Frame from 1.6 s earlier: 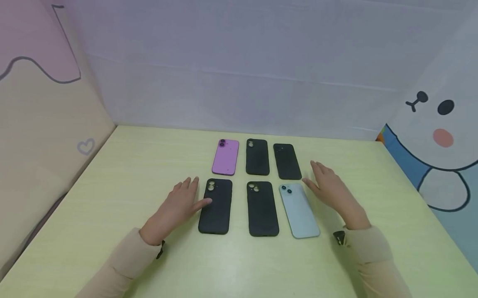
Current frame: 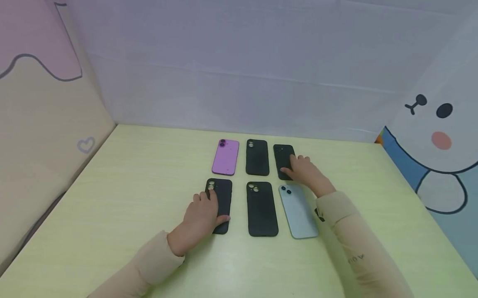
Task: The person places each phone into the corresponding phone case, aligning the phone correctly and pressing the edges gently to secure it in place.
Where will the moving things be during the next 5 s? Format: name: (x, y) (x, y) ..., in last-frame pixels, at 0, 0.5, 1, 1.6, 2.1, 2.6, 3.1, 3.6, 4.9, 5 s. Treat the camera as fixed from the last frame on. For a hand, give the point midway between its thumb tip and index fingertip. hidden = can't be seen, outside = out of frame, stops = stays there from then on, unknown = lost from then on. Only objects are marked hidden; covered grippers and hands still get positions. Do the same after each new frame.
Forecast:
black phone case: (220, 205) (221, 205) (221, 204) (222, 203) (221, 204) (220, 202) (220, 201) (220, 198) (223, 184) (225, 182)
left hand: (218, 206) (219, 207) (220, 206) (221, 203) (219, 198) (215, 188) (216, 187) (215, 184) (215, 173) (216, 172)

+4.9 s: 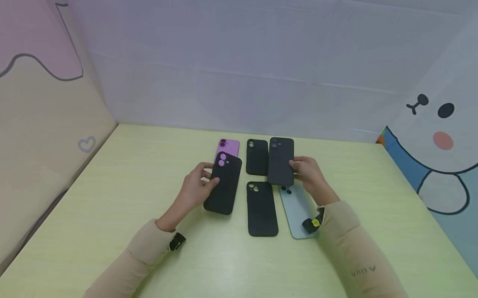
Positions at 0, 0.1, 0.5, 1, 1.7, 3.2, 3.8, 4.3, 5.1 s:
black phone case: (223, 184) (225, 182) (229, 179) (233, 176) (238, 176) (242, 180) (244, 181) stops
black phone: (281, 161) (279, 162) (272, 166) (264, 172) (259, 175) (260, 179) (251, 181) (245, 182) (244, 184)
left hand: (215, 173) (216, 172) (219, 169) (222, 167) (227, 168) (233, 174) (234, 176) stops
right hand: (290, 161) (288, 162) (282, 165) (272, 170) (265, 175) (260, 177) (258, 178) stops

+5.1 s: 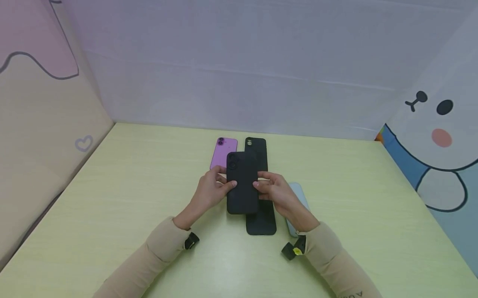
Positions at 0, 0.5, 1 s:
black phone case: (242, 183) (253, 170) (257, 168)
black phone: (242, 183) (253, 170) (257, 168)
left hand: (231, 178) (240, 183) (240, 184)
right hand: (254, 179) (262, 170) (267, 168)

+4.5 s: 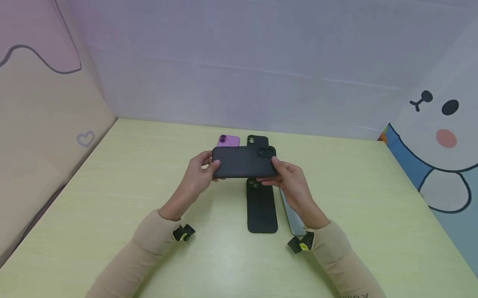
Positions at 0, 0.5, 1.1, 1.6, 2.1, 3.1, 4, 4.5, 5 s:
black phone case: (244, 162) (247, 168) (250, 171) (250, 170) (250, 171) (248, 163) (245, 158) (242, 169) (248, 177)
black phone: (244, 162) (247, 168) (250, 171) (250, 170) (250, 171) (248, 163) (245, 158) (242, 169) (248, 177)
left hand: (218, 157) (221, 159) (223, 162) (223, 162) (223, 161) (221, 160) (218, 157) (217, 159) (223, 179)

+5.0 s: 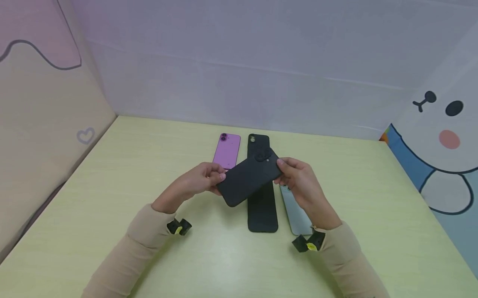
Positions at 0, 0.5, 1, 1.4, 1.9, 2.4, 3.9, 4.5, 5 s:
black phone case: (249, 177) (249, 185) (244, 197) (241, 201) (235, 188) (231, 178) (224, 179) (222, 181) (215, 183)
black phone: (249, 177) (249, 185) (244, 197) (241, 201) (235, 188) (231, 178) (224, 179) (222, 181) (215, 183)
left hand: (224, 178) (231, 187) (238, 180) (237, 180) (227, 166) (221, 159) (222, 168) (220, 169) (213, 172)
right hand: (275, 162) (273, 164) (262, 169) (256, 172) (249, 186) (242, 203) (232, 205) (226, 205) (247, 194)

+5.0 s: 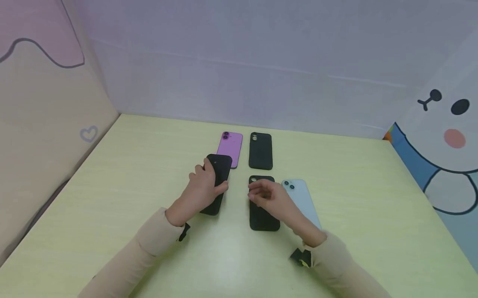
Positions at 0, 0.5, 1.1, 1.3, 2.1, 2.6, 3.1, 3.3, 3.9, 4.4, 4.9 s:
black phone case: (217, 182) (213, 183) (209, 185) (209, 185) (207, 186) (207, 187) (204, 189) (198, 196) stops
black phone: (217, 182) (213, 183) (209, 185) (209, 185) (207, 186) (207, 187) (204, 189) (198, 196) stops
left hand: (215, 171) (211, 177) (210, 182) (209, 182) (209, 182) (206, 185) (211, 186) (221, 187) (245, 193) (259, 197) (269, 201)
right hand: (249, 193) (278, 187) (296, 191) (297, 194) (292, 199) (295, 197) (296, 199) (295, 198) (305, 192) (305, 188) (308, 183)

